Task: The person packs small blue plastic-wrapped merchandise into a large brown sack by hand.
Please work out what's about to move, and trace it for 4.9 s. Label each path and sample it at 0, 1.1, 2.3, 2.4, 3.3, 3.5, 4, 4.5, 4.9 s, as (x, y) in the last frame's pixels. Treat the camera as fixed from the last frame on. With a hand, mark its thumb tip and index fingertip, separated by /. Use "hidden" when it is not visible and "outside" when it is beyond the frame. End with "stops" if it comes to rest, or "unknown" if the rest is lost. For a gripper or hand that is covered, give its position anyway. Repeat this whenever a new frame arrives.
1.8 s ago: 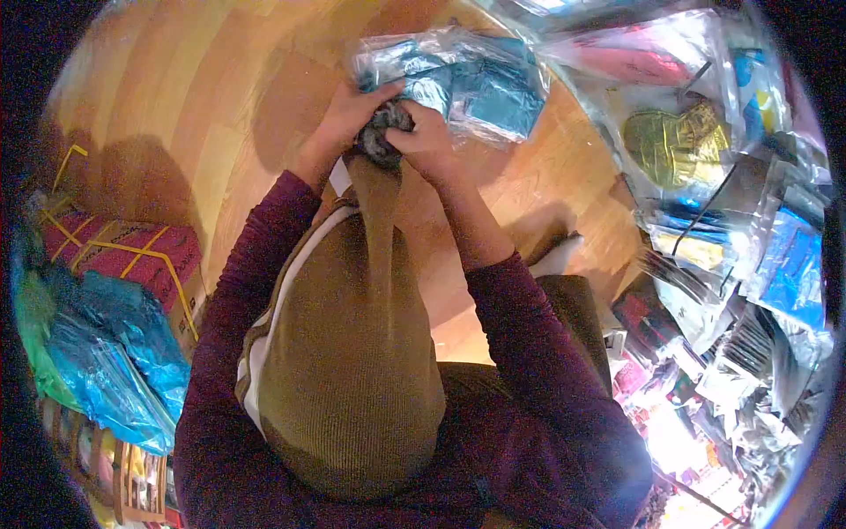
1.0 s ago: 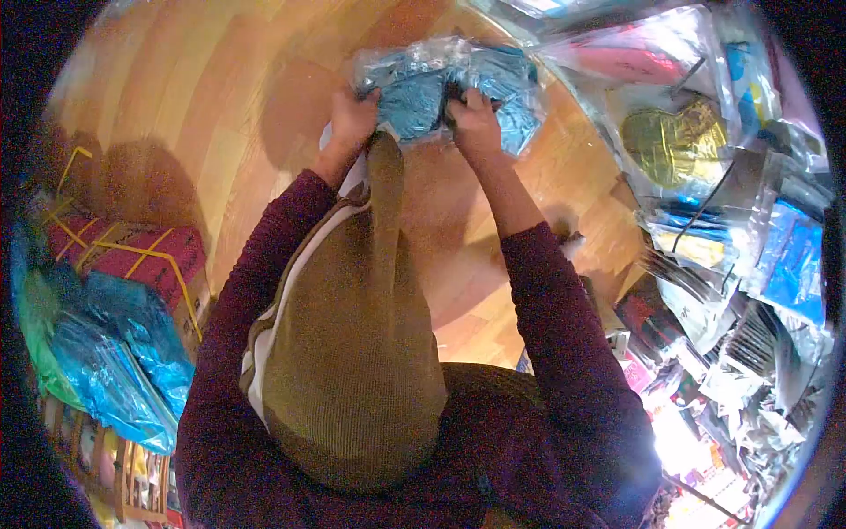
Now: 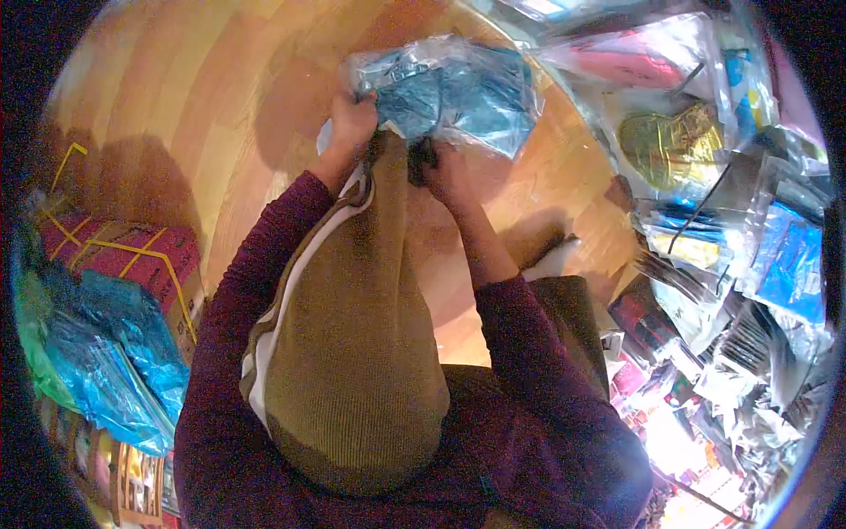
dark grey cloth: (422, 160) (483, 101) (540, 100) (550, 105) (529, 145) (532, 149) (532, 147) (526, 167) (386, 155)
left hand: (374, 91)/(370, 93) (387, 83)/(386, 86) (372, 93)/(366, 99) (377, 95)/(372, 101) (381, 90)/(377, 90) (383, 92)/(380, 94) (381, 95)/(374, 102) (386, 90)/(378, 91) (372, 74)/(390, 80)
right hand: (431, 154)/(439, 136) (480, 104)/(495, 90) (531, 102)/(539, 88) (545, 115)/(555, 105) (540, 148)/(537, 137) (536, 149)/(535, 136) (537, 145)/(538, 134) (531, 173)/(531, 150) (398, 159)/(393, 136)

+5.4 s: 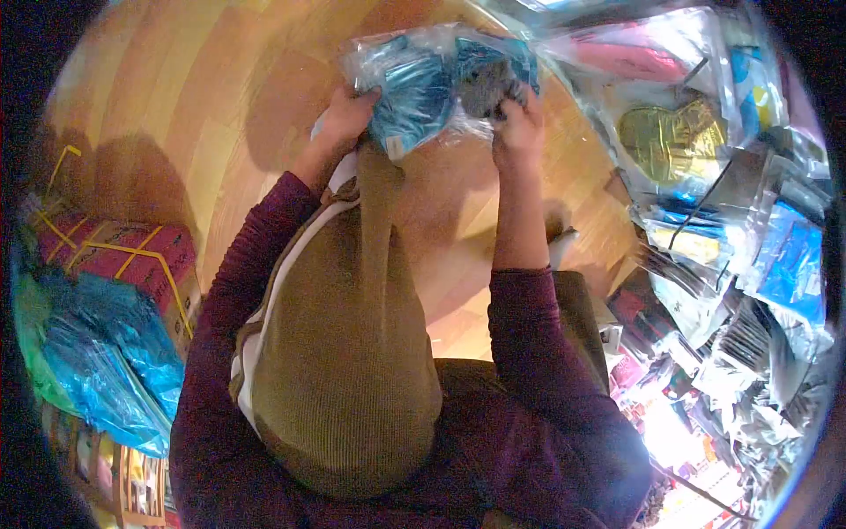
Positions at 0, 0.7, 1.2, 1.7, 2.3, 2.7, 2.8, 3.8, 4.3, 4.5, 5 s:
dark grey cloth: (489, 89) (396, 128) (512, 52) (477, 130) (508, 90) (457, 82) (461, 105) (525, 122) (428, 135) (383, 144) (444, 64)
left hand: (381, 89)/(377, 88) (370, 108)/(364, 105) (376, 92)/(368, 92) (378, 95)/(370, 90) (370, 95)/(366, 90) (372, 95)/(367, 93) (369, 94)/(365, 85) (380, 89)/(371, 84) (401, 78)/(384, 76) (406, 91)/(384, 72) (394, 96)/(385, 85)
right hand: (492, 104)/(493, 83) (403, 140)/(394, 120) (506, 60)/(515, 44) (482, 143)/(479, 129) (508, 104)/(503, 87) (452, 86)/(455, 70) (451, 104)/(459, 90) (530, 118)/(532, 111) (432, 144)/(436, 117) (384, 159)/(381, 131) (439, 70)/(452, 55)

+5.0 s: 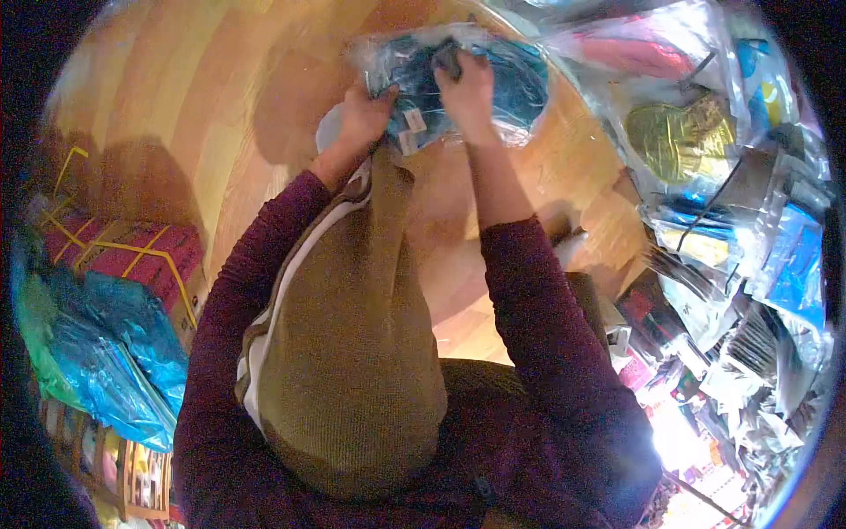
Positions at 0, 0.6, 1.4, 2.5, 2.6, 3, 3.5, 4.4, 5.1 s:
bundle of blue plastic-wrapped packets: (447, 85) (452, 81) (450, 85) (453, 90) (454, 91) (453, 90) (457, 94) (459, 107) (383, 90)
dark grey cloth: (448, 62) (495, 86) (437, 50) (531, 126) (545, 108) (516, 108) (511, 50) (523, 101) (364, 186)
left hand: (397, 95)/(388, 84) (387, 90)/(383, 77) (381, 93)/(377, 77) (379, 94)/(372, 89) (376, 92)/(369, 84) (376, 97)/(371, 89) (395, 92)/(384, 75) (398, 78)/(413, 58) (271, 125)/(277, 92)
right hand: (443, 68)/(456, 53) (491, 85)/(500, 76) (432, 56)/(442, 40) (534, 138)/(542, 121) (544, 117)/(554, 107) (514, 117)/(521, 103) (500, 52)/(521, 38) (522, 76)/(509, 68) (368, 161)/(365, 142)

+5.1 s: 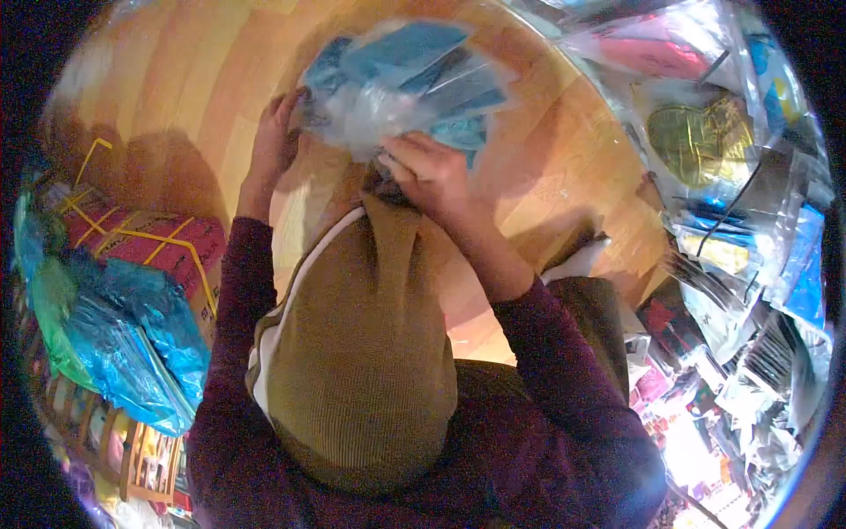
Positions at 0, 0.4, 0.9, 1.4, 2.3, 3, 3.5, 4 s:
bundle of blue plastic-wrapped packets: (407, 90) (377, 83) (377, 87) (375, 106) (374, 111) stops
dark grey cloth: (387, 183) (413, 147) (404, 153) (412, 178) stops
left hand: (297, 123)/(303, 90) (384, 130)/(384, 96) (433, 97)/(439, 57) (320, 149)/(326, 140) (345, 188)/(354, 186) (347, 198)/(350, 190) (311, 167)/(315, 160) (299, 156)/(297, 148)
right hand: (392, 158)/(389, 140) (412, 127)/(411, 113) (403, 144)/(401, 131) (417, 160)/(412, 141) (416, 159)/(416, 143) (411, 157)/(414, 141) (415, 161)/(417, 145) (407, 167)/(412, 147)

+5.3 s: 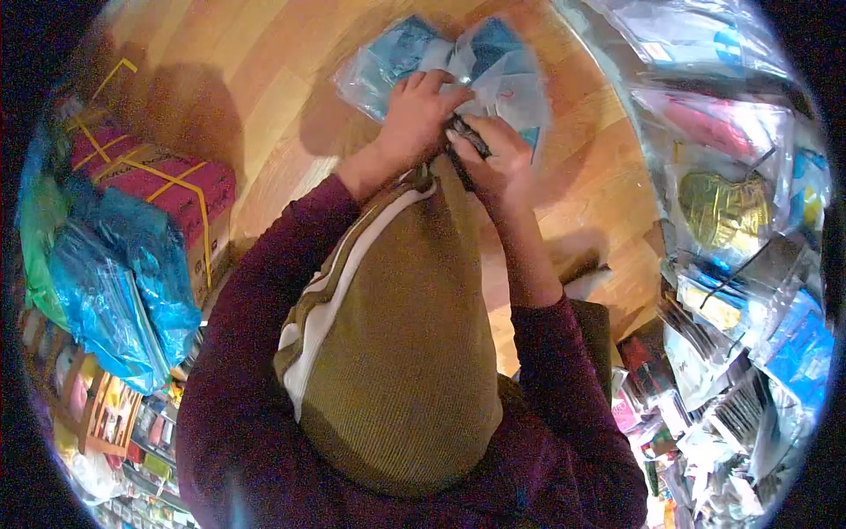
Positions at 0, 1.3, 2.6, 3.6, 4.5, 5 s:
dark grey cloth: (464, 145) (470, 92) (565, 128) (591, 158) (501, 85) (538, 115)
left hand: (451, 115)/(466, 90) (450, 106)/(453, 97) (453, 132)/(462, 124) (450, 123)/(460, 116) (442, 128)/(455, 119) (443, 123)/(453, 114)
right hand: (460, 135)/(467, 121) (471, 110)/(481, 95) (587, 117)/(582, 112) (580, 162)/(592, 154) (498, 104)/(508, 91) (538, 124)/(548, 121)

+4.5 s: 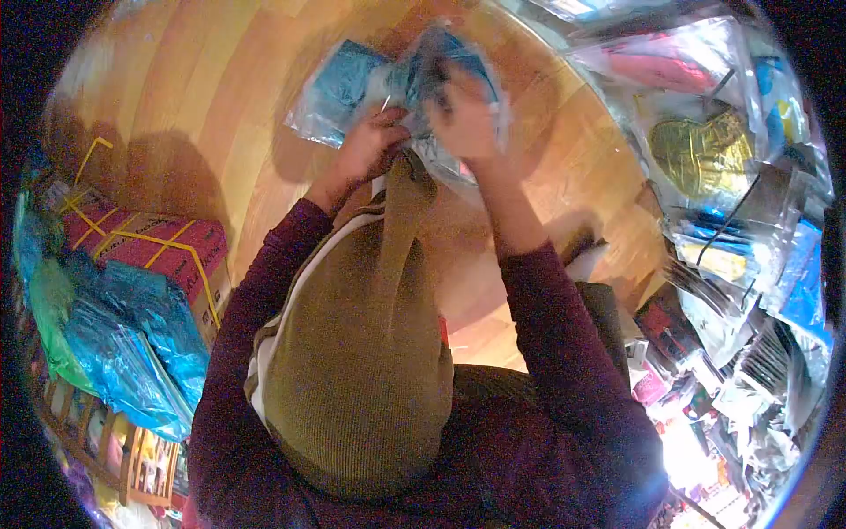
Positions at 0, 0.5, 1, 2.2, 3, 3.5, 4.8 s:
dark grey cloth: (438, 87) (496, 105) (490, 120) (505, 114) (506, 94) (456, 148) (441, 56)
left hand: (397, 143)/(406, 132) (396, 138)/(405, 126) (403, 140)/(406, 122) (406, 142)/(416, 133) (413, 115)/(419, 109) (409, 140)/(410, 137) (404, 140)/(406, 135)
right hand: (440, 107)/(447, 91) (498, 114)/(508, 108) (489, 96)/(493, 93) (488, 113)/(495, 91) (508, 84)/(519, 79) (469, 151)/(467, 136) (458, 73)/(453, 59)

